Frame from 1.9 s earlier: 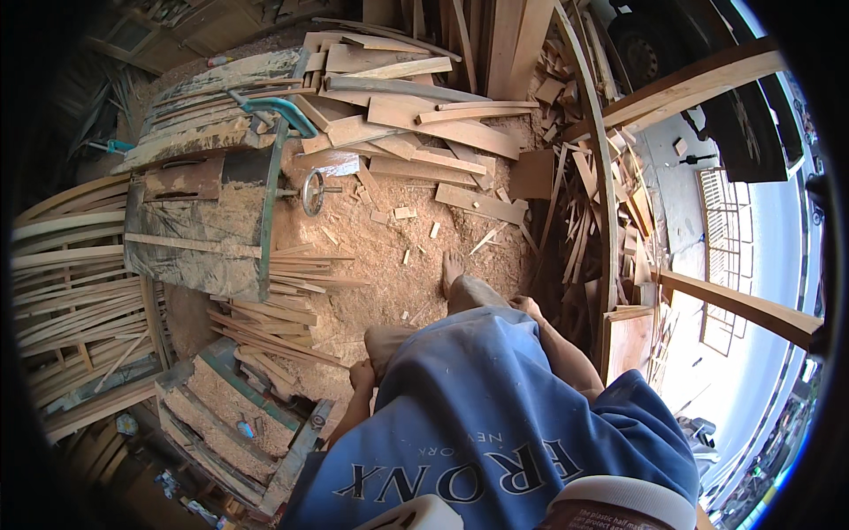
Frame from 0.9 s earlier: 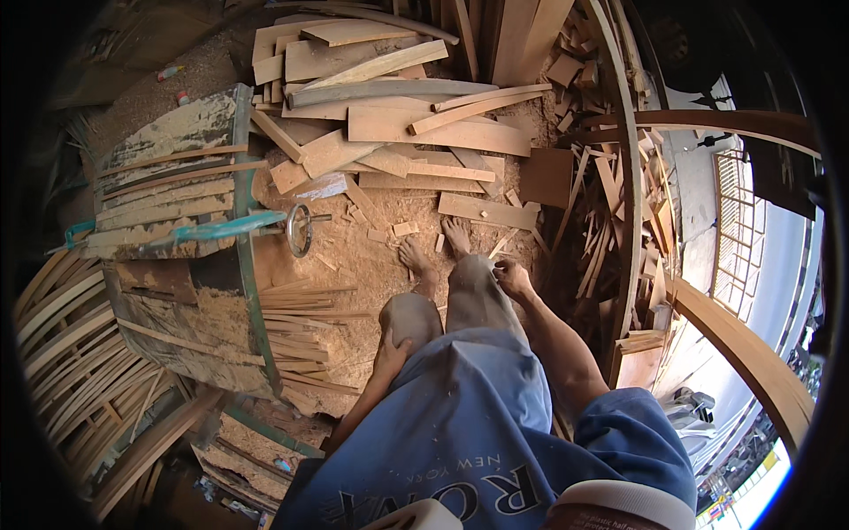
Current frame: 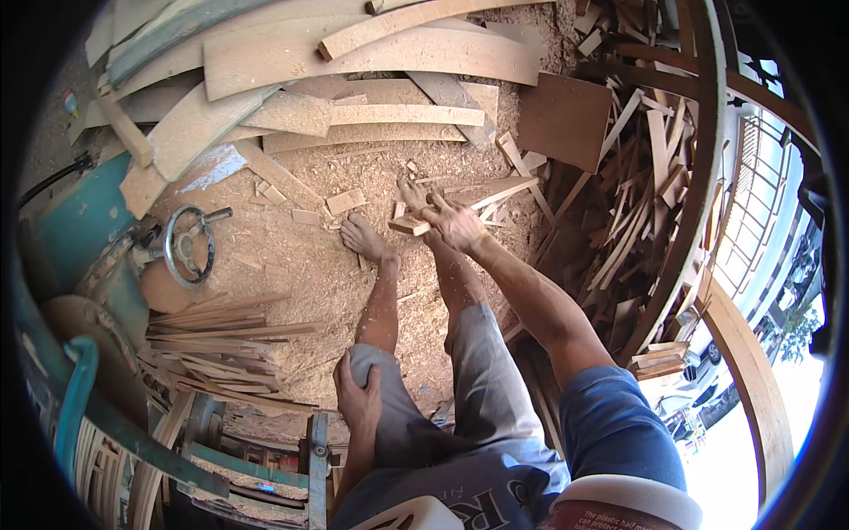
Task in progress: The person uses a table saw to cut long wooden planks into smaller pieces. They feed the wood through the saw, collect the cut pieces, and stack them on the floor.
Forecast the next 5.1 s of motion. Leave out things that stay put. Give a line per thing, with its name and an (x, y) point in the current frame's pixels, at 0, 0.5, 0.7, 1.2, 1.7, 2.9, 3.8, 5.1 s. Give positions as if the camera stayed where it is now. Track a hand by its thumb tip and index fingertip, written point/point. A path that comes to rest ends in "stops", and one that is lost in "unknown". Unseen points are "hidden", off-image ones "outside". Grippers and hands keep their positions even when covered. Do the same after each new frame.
wide flat wooden plank: (464, 204) (364, 457) (303, 487) outside (196, 483) outside outside (201, 432)
left hand: (375, 368)/(348, 353) (323, 452)/(341, 406) (303, 486)/(287, 457) outside/(270, 529) (299, 479)/(295, 462) outside/(202, 524) outside (231, 443)/(247, 412)
right hand: (434, 224)/(419, 212) outside outside outside (267, 504)/(249, 488) outside/(175, 516) outside (397, 500)/(343, 441)

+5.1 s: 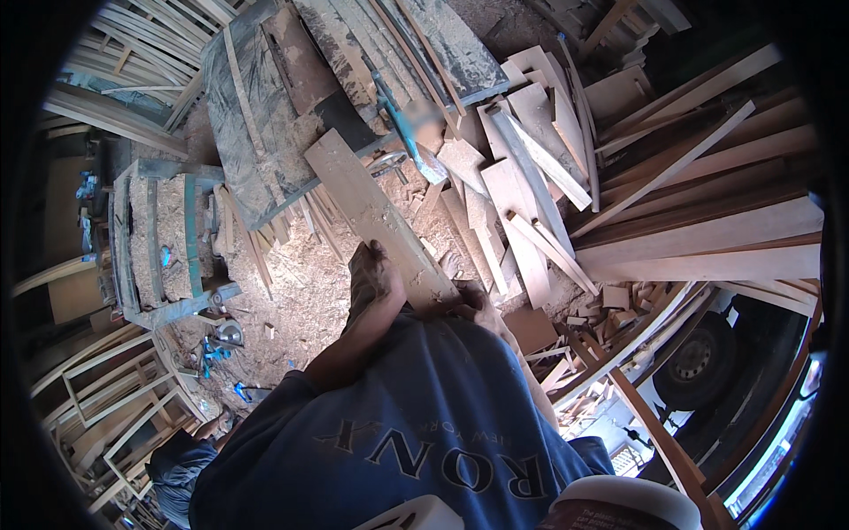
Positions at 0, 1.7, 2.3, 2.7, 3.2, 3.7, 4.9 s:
wide flat wooden plank: (378, 223) (272, 426) (266, 418) (268, 415) (236, 396) (223, 342) (249, 297)
left hand: (374, 240)/(377, 243) (277, 433)/(282, 427) (273, 429)/(278, 423) (274, 426)/(279, 421) (248, 407)/(250, 402) (229, 355)/(228, 345) (251, 318)/(249, 304)
right hand: (453, 311)/(451, 288) (310, 482)/(308, 471) (294, 495)/(300, 483) (299, 493)/(308, 482) (313, 479)/(325, 467) (342, 526)/(348, 512) (378, 510)/(387, 492)

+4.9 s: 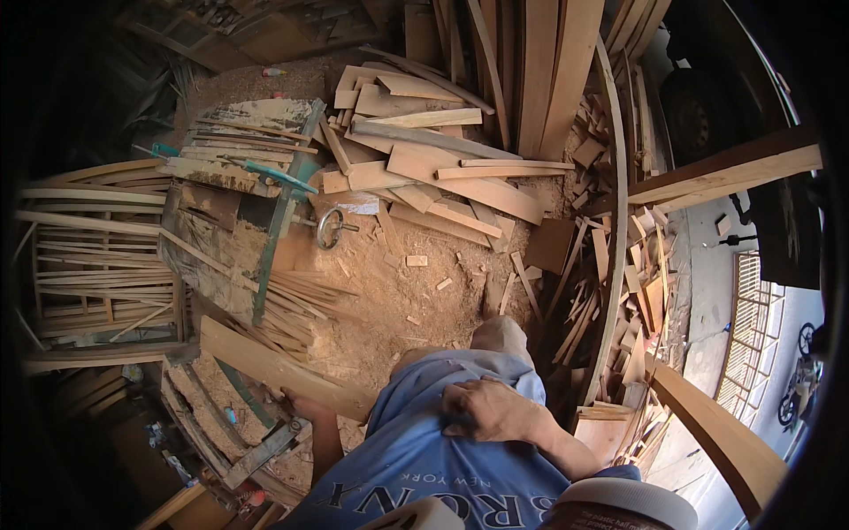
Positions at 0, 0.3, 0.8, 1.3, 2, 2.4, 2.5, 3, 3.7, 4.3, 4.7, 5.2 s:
wide flat wooden plank: (283, 371) (299, 365) (300, 359) (298, 392) hidden hidden hidden hidden hidden hidden hidden (391, 453)
left hand: (292, 386)/(288, 378) (322, 378)/(307, 376) (320, 369)/(312, 367) (321, 373)/(317, 373) (380, 299)/(377, 301) (379, 313)/(376, 317) (377, 321)/(374, 325) (404, 386)/(401, 390) (401, 397)/(403, 398) (411, 433)/(414, 434) (404, 473)/(405, 474) (395, 465)/(394, 468)
right hand: (443, 459)/(445, 433) (461, 372)/(464, 348) (420, 248)/(415, 236) (407, 214)/(415, 209) (463, 293)/(486, 273) (464, 285)/(486, 263) (466, 286)/(488, 263) (483, 264)/(489, 246) (459, 341)/(458, 319) (381, 404)/(382, 400) (374, 399)/(377, 397) (342, 362)/(344, 354)

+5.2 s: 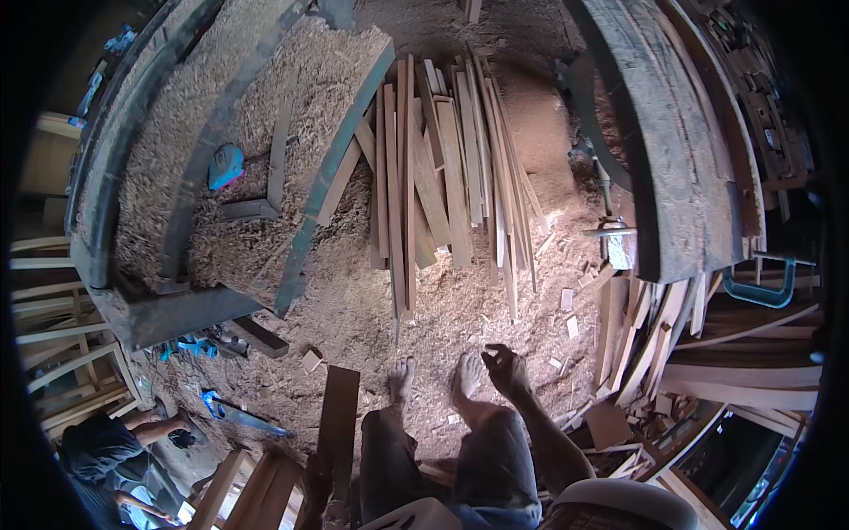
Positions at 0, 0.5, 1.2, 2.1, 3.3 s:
wide flat wooden plank: (336, 444) (322, 347) (342, 318) (339, 319) (410, 272)
bunch of long thin wooden strips: (395, 185) (395, 185) (399, 178) (509, 204) (507, 217)
short narrow wooden board: (428, 188) (428, 188) (428, 188) (428, 188) (435, 285)
left hand: (330, 465)/(320, 463) (333, 380)/(331, 380) (355, 348)/(350, 345) (353, 347)/(347, 343) (396, 314)/(383, 304)
right hand: (482, 354)/(488, 346) (451, 229)/(469, 214) (385, 274)/(407, 229) (486, 261)/(507, 227) (470, 389)/(475, 385)

